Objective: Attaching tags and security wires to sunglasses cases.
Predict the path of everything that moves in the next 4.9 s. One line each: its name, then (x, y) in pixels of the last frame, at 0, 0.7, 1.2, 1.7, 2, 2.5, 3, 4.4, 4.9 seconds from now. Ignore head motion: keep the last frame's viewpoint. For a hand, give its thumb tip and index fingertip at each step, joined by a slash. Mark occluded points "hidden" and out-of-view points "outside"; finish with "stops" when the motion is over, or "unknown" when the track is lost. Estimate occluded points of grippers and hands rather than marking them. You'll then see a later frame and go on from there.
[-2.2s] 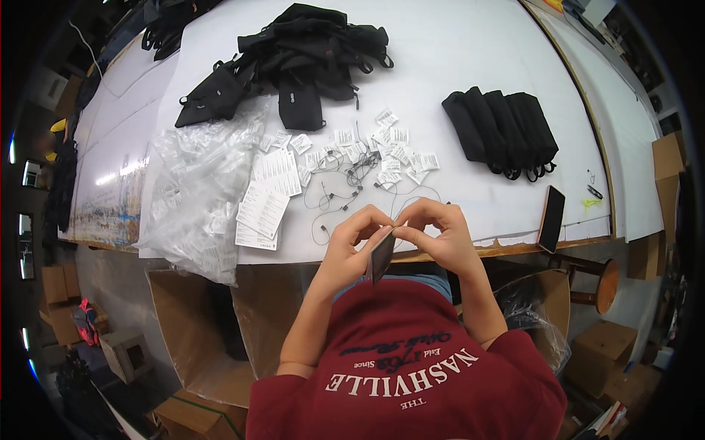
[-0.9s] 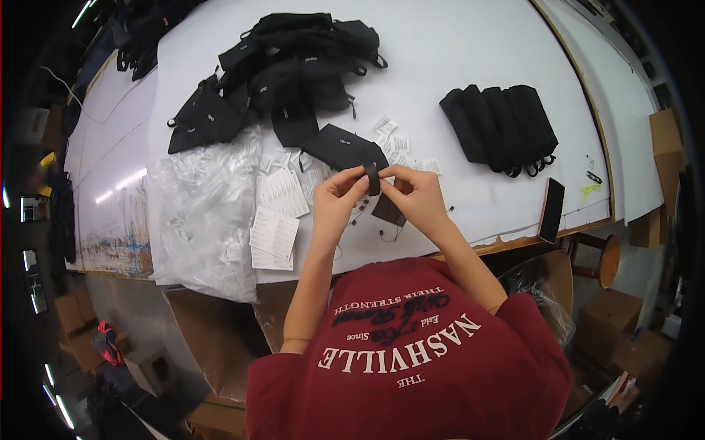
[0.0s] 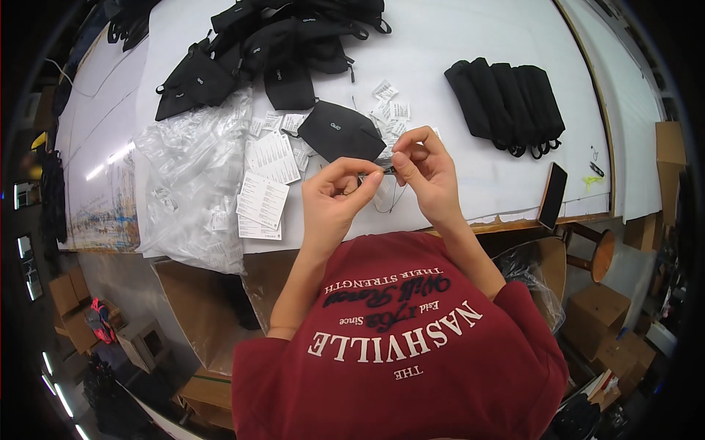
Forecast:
black zippered sunglasses case: (340, 132) (340, 132) (340, 140) (351, 159) (353, 170) (354, 164) (338, 169) (375, 215) (384, 221)
black and white hang tag: (384, 194) (384, 198) hidden hidden hidden (409, 194) (468, 181) (410, 142) hidden
thin black tag string: (388, 169) (384, 166) hidden hidden hidden (422, 175) (431, 164) hidden hidden
left hand: (377, 176)/(375, 171) (382, 174)/(380, 173) (412, 235)/(410, 228) (353, 178)/(356, 159) (352, 190)/(359, 178) (345, 181)/(343, 172) (318, 183)/(309, 180) (359, 233)/(354, 222) (372, 199)/(370, 187)
right hand: (392, 156)/(396, 149) (386, 164)/(392, 160) (353, 178)/(351, 140) (387, 158)/(378, 147) (386, 167)/(377, 157) (414, 161)/(403, 121) (457, 195)/(444, 150) (419, 145)/(418, 155) (404, 235)/(408, 222)

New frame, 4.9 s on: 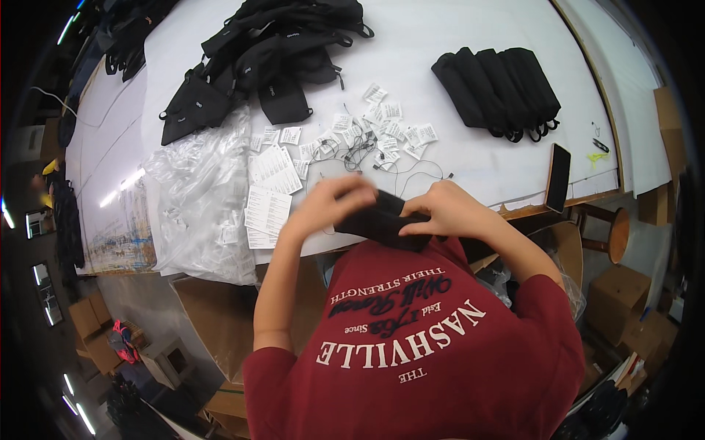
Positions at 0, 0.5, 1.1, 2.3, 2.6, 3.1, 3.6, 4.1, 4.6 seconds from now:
black zippered sunglasses case: (382, 221) (384, 185) (359, 153) (333, 150) (323, 141) (343, 150) (369, 156) (562, 51) (550, 81)
small white desiccant packet: (327, 143) (331, 126) hidden hidden hidden hidden hidden hidden hidden
left hand: (369, 201)/(367, 189) (334, 123)/(326, 116) (325, 159)/(298, 136) (330, 143)/(345, 139) (296, 146)/(313, 131) (338, 170)/(340, 150) (335, 161)/(331, 154) (263, 190)/(254, 181) (277, 214)/(244, 199)
right hand: (404, 233)/(408, 220) (423, 206)/(424, 197) (401, 180)/(400, 171) (379, 193)/(386, 191) (408, 175)/(417, 152) (389, 164)/(387, 151) (409, 150)/(410, 139) (585, 82)/(583, 82) (571, 95)/(579, 100)

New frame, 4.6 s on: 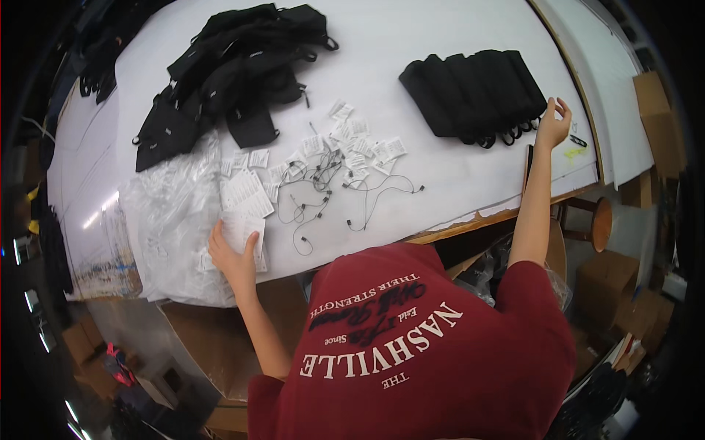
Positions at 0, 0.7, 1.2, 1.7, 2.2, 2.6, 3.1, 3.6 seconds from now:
black and white hang tag: (245, 232) (252, 241) (294, 225) (314, 228) (325, 238) (330, 241) (338, 260) (348, 192)
thin black tag string: (388, 183) (388, 183) (394, 182) (389, 184) (350, 222) (349, 225) (341, 238) (353, 181)
left hand: (253, 235)/(220, 223) (245, 240)/(238, 232) (319, 226)/(289, 208) (327, 228)/(319, 214) (335, 233)/(327, 225) (339, 235)/(330, 229) (335, 234)/(336, 233) (276, 118)/(244, 106)
right hand: (547, 95)/(555, 99) (371, 219)/(368, 213) (354, 210)/(351, 203) (369, 226)/(370, 219) (346, 227)/(348, 218) (345, 228)/(346, 218) (348, 237)/(351, 232) (360, 193)/(365, 197)

